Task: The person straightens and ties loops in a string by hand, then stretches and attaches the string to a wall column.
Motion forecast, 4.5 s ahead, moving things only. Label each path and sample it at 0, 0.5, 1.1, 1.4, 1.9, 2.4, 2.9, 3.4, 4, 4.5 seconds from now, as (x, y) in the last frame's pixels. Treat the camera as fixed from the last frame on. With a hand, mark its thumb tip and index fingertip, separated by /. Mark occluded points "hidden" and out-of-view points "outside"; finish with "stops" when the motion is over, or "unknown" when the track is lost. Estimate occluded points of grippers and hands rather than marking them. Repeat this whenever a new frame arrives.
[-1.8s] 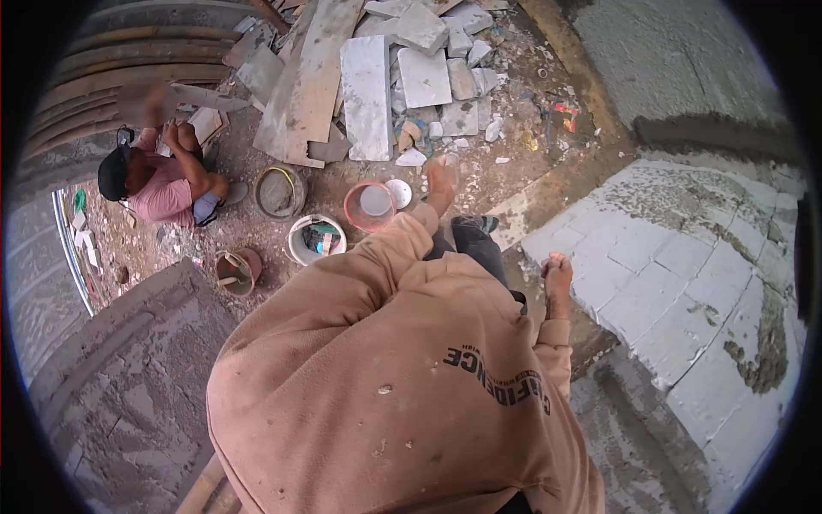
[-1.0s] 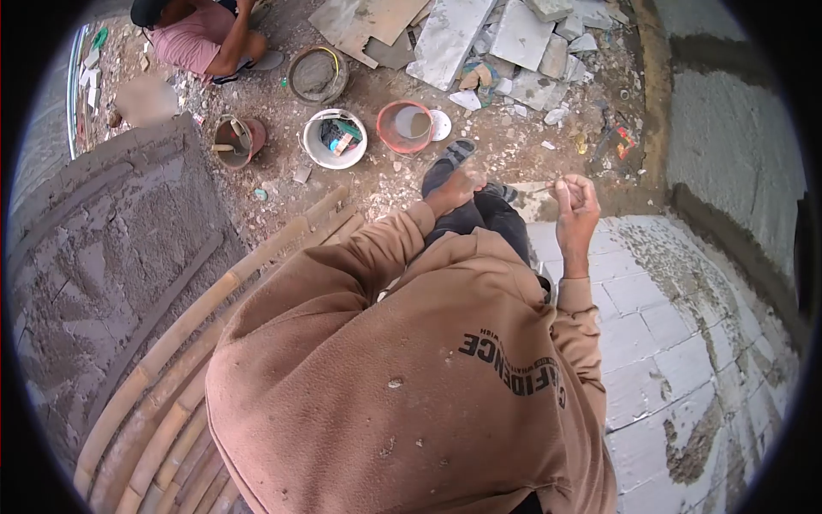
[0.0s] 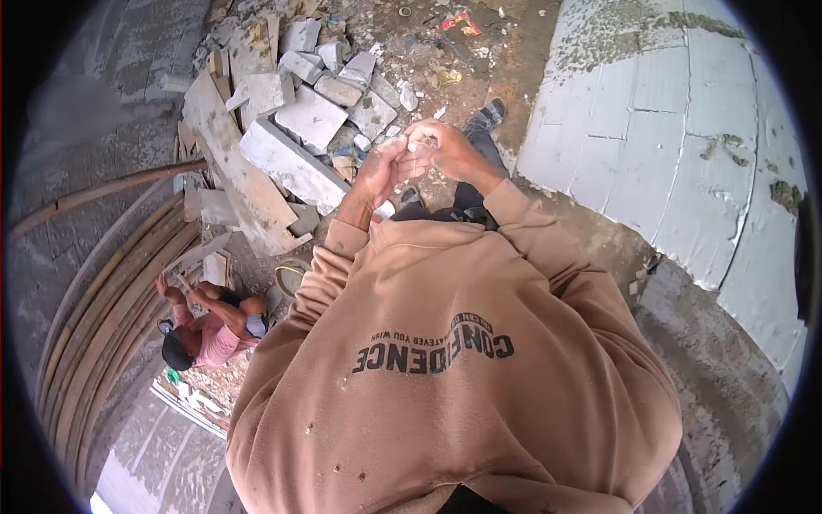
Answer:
thin white string: (416, 144) outside outside outside hidden hidden hidden hidden outside outside
left hand: (403, 136)/(418, 141) outside unknown
right hand: (413, 149)/(411, 141) (615, 13)/(609, 14) (647, 30)/(645, 30) outside outside unknown

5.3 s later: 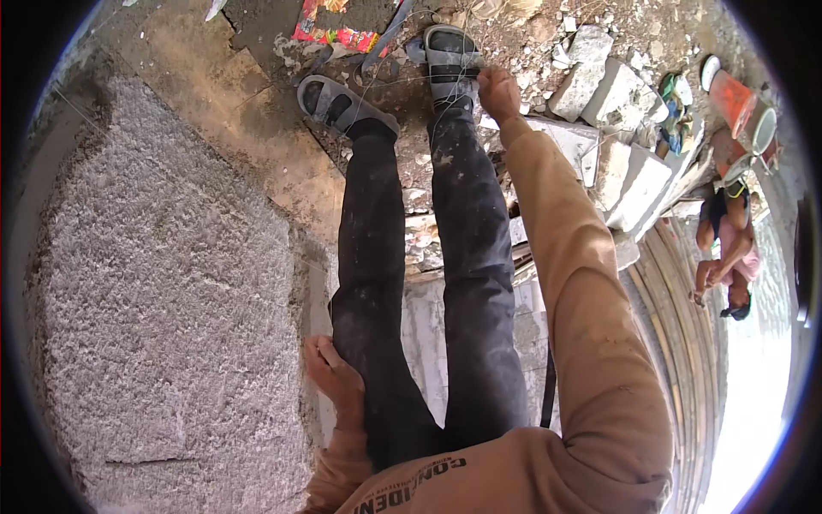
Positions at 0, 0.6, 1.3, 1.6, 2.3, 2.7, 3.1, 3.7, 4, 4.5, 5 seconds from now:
thin white string: (405, 87) (409, 83) (414, 84) (409, 84) (385, 108) (355, 134) outside hidden hidden hidden hidden
left hand: (322, 340)/(331, 341) (322, 340)/(331, 339) (318, 339)/(329, 340) (319, 339)/(330, 340) (320, 339)/(330, 339) (307, 344)/(316, 340) outside unknown
right hand: (481, 78)/(485, 79) (461, 103)/(459, 105) (522, 100)/(525, 99) (533, 45)/(533, 49) (415, 59)/(423, 47) (413, 89)/(412, 91) (282, 481)/(217, 501) unknown

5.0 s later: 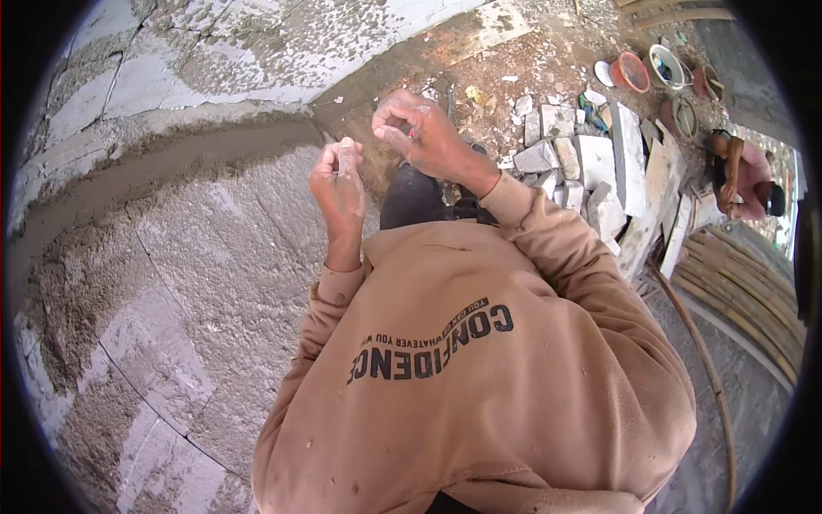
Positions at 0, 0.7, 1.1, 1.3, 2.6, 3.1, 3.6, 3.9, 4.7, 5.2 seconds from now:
thin white string: (365, 139) (331, 120) (320, 106) (316, 108) (325, 106) (331, 112) (325, 115) (323, 121) (326, 109) (328, 112)
left hand: (355, 142)/(368, 146) (322, 129)/(331, 128) (314, 108)/(320, 106) (313, 107)/(314, 106) (319, 111)/(322, 109) (321, 116)/(322, 111) (317, 121)/(316, 114) (314, 121)/(314, 117) (313, 115)/(347, 123) (301, 115)/(310, 108)
right hand: (380, 133)/(382, 127) (336, 118)/(341, 117) (323, 115)/(328, 113) (321, 113)/(323, 104) (331, 103)/(336, 105) (335, 107)/(333, 111) (329, 117)/(326, 117) (329, 122)/(327, 120) (329, 113)/(328, 98) (343, 115)/(338, 110)

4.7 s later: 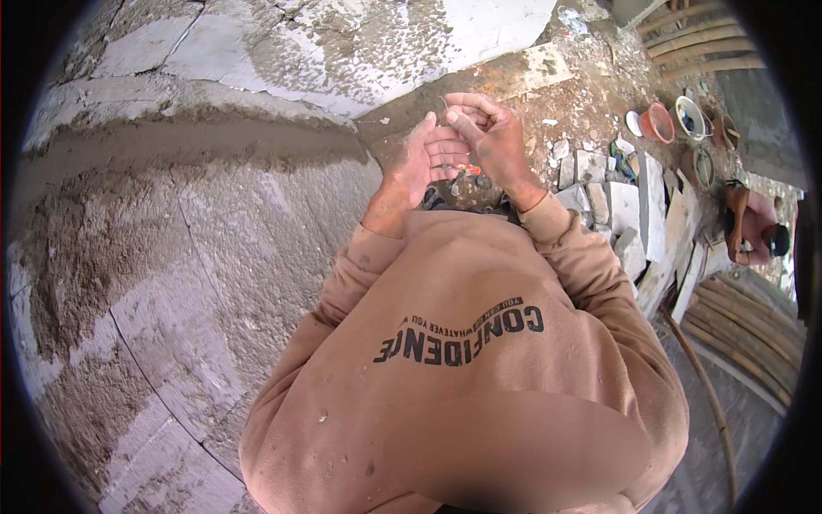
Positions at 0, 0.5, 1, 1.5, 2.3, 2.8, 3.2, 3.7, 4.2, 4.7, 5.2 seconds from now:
thin white string: (443, 113) (447, 116) (432, 146) (428, 146) (432, 133) (434, 123) (440, 116) (436, 123) (439, 121) stops
left hand: (429, 116)/(456, 132) (420, 111)/(426, 108) (402, 118)/(408, 113) (401, 119)/(410, 115) (424, 133)/(425, 133) (429, 124)/(426, 127) (427, 122)/(430, 130) (429, 124)/(428, 128) (432, 122)/(431, 121) (435, 120)/(432, 117) (437, 122)/(434, 115)
right hand: (451, 116)/(449, 103) (463, 122)/(457, 117) (449, 155)/(450, 133) (444, 152)/(444, 147) (441, 136)/(441, 136) (447, 125)/(444, 123) (452, 118)/(443, 110) (443, 127)/(441, 122) (448, 117)/(447, 119) stops

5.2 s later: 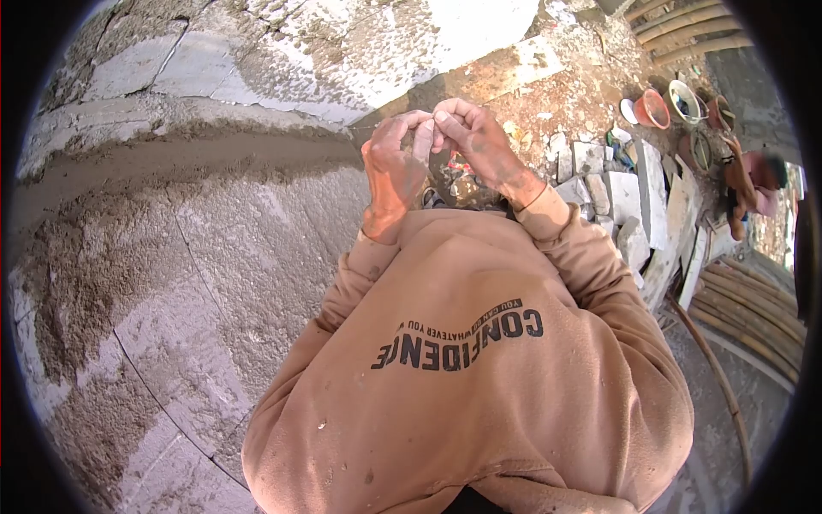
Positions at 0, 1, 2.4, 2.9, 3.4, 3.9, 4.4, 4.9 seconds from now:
thin white string: (434, 118) (429, 121) (431, 129) (413, 141) (380, 125) (373, 118) stops
left hand: (427, 123)/(424, 116) (426, 126)/(423, 120) (410, 129)/(411, 124) (372, 144)/(368, 137) (341, 125)/(341, 123) stops
right hand: (439, 115)/(433, 122) (434, 123)/(430, 124) (446, 121)/(429, 122) (452, 141)/(451, 143) (432, 124)/(438, 127) (402, 118)/(405, 121) (397, 116)/(400, 120) (408, 105)/(411, 106)

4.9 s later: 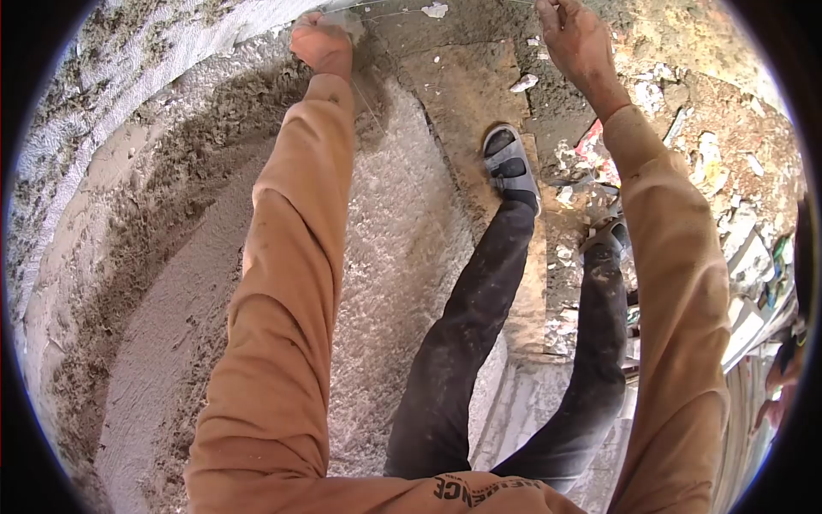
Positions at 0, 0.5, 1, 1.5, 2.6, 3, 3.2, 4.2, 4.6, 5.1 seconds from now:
thin white string: (430, 6) (408, 4) (412, 11) (416, 18) hidden hidden hidden hidden hidden hidden
left hand: (322, 19)/(320, 17) (331, 9)/outside (343, 5)/(352, 10) (366, 51)/(379, 47) outside unknown
right hand: (551, 7)/(557, 11) outside outside (686, 6)/(687, 2) unknown

